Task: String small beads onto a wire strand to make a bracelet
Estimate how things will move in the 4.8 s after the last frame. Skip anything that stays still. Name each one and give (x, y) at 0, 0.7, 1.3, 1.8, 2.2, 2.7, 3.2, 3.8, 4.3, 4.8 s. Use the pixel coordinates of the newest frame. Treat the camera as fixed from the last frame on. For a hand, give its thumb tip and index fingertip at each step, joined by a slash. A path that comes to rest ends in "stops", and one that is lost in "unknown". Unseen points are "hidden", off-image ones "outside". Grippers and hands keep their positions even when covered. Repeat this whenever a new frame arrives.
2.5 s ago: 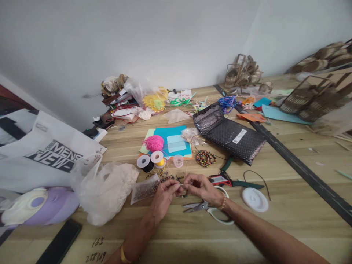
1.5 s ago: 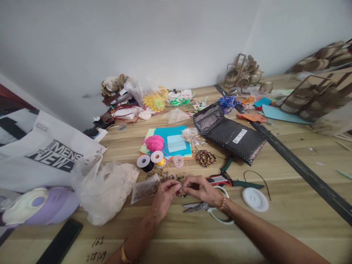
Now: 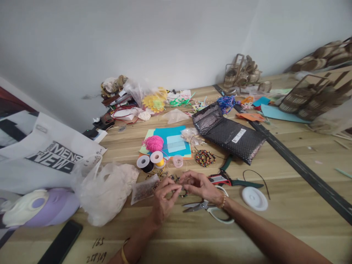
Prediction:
left hand: (181, 188)/(184, 190) (180, 188)/(183, 189) (165, 184)/(168, 187) (166, 186)/(168, 188) (165, 186)/(167, 188) (164, 187)/(168, 188) (164, 186)/(167, 191) (165, 185)/(166, 191) (164, 183)/(166, 189) (165, 183)/(168, 185)
right hand: (184, 187)/(180, 182) (183, 189)/(183, 190) (183, 187)/(185, 190) (183, 184)/(186, 186) (186, 175)/(188, 178) (185, 176)/(187, 180) (185, 177)/(188, 181) (186, 174)/(189, 179) (187, 174)/(190, 178) (187, 176)/(188, 181)

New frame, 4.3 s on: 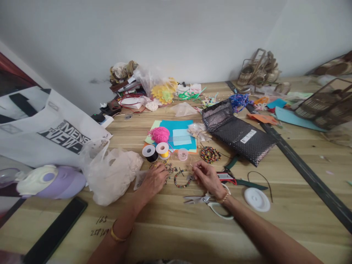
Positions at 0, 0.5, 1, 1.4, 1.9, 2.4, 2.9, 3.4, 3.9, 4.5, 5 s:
left hand: (168, 174)/(169, 179) (169, 173)/(171, 176) (170, 174)/(171, 176) (171, 172)/(173, 174) (173, 172)/(174, 174) (179, 176)/(178, 178) (180, 177)/(179, 178) (182, 178)/(181, 179) (183, 180)/(183, 180) (182, 178)/(185, 180) (185, 173)/(185, 177)
right hand: (192, 167)/(194, 171) (192, 170)/(193, 174) (194, 169)/(192, 172) (195, 169)/(194, 171) (195, 169)/(193, 172) (188, 178)/(188, 182) (188, 180)/(188, 184) (187, 180)/(187, 185) (186, 180)/(186, 185) (186, 180)/(186, 184) (192, 169)/(190, 169)

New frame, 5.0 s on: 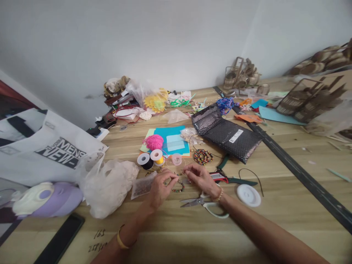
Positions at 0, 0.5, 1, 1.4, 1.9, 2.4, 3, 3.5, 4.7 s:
beaded wire bracelet strand: (179, 190) (181, 190) (180, 190) (184, 184) (184, 184) (183, 181) (179, 186) (177, 180) (178, 177)
left hand: (178, 177)/(178, 181) (182, 174)/(183, 177) (182, 170)/(183, 174) (181, 174)/(183, 175) (181, 173)/(182, 175) (181, 167)/(181, 171) (183, 174)/(180, 176) (179, 171)/(180, 173) (179, 172)/(178, 176)
right hand: (184, 172)/(183, 173) (183, 176)/(184, 176) (184, 172)/(186, 175) (185, 171)/(189, 174) (186, 170)/(189, 174) (187, 169)/(188, 173) (182, 178)/(182, 181) (181, 169)/(182, 172) (177, 171)/(180, 173)

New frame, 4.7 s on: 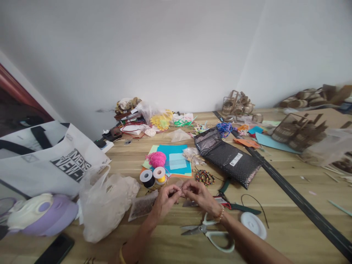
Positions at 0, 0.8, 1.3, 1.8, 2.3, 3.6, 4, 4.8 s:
beaded wire bracelet strand: (181, 198) (183, 197) (179, 201) (180, 201) (181, 201) (173, 198) (177, 202) (177, 199)
left hand: (182, 193)/(181, 196) (181, 196)/(182, 198) (180, 192)/(180, 198) (179, 195)/(181, 199) (181, 196)/(182, 199) (169, 185)/(171, 190) (181, 195)/(183, 198) (181, 193)/(181, 199)
right hand: (182, 191)/(183, 194) (184, 193)/(184, 199) (185, 191)/(185, 196) (181, 197)/(181, 205) (181, 195)/(183, 202) (184, 188)/(187, 192) (183, 193)/(186, 197) (183, 191)/(186, 195)

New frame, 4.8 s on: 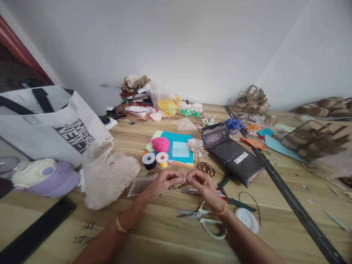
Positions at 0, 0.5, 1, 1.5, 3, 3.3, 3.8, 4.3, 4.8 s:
left hand: (184, 180)/(182, 185) (184, 185)/(180, 188) (182, 178)/(181, 186) (175, 172)/(177, 177) (183, 185)/(182, 186) (184, 188)/(180, 186) (184, 187)/(184, 189) (187, 189)/(184, 191) (188, 184)/(182, 187)
right hand: (187, 178)/(188, 183) (182, 187)/(181, 193) (191, 175)/(192, 179) (195, 170)/(197, 174) (183, 182)/(186, 187) (182, 182)/(184, 187) (183, 180)/(184, 185) (184, 179)/(185, 184) (189, 174)/(187, 176)

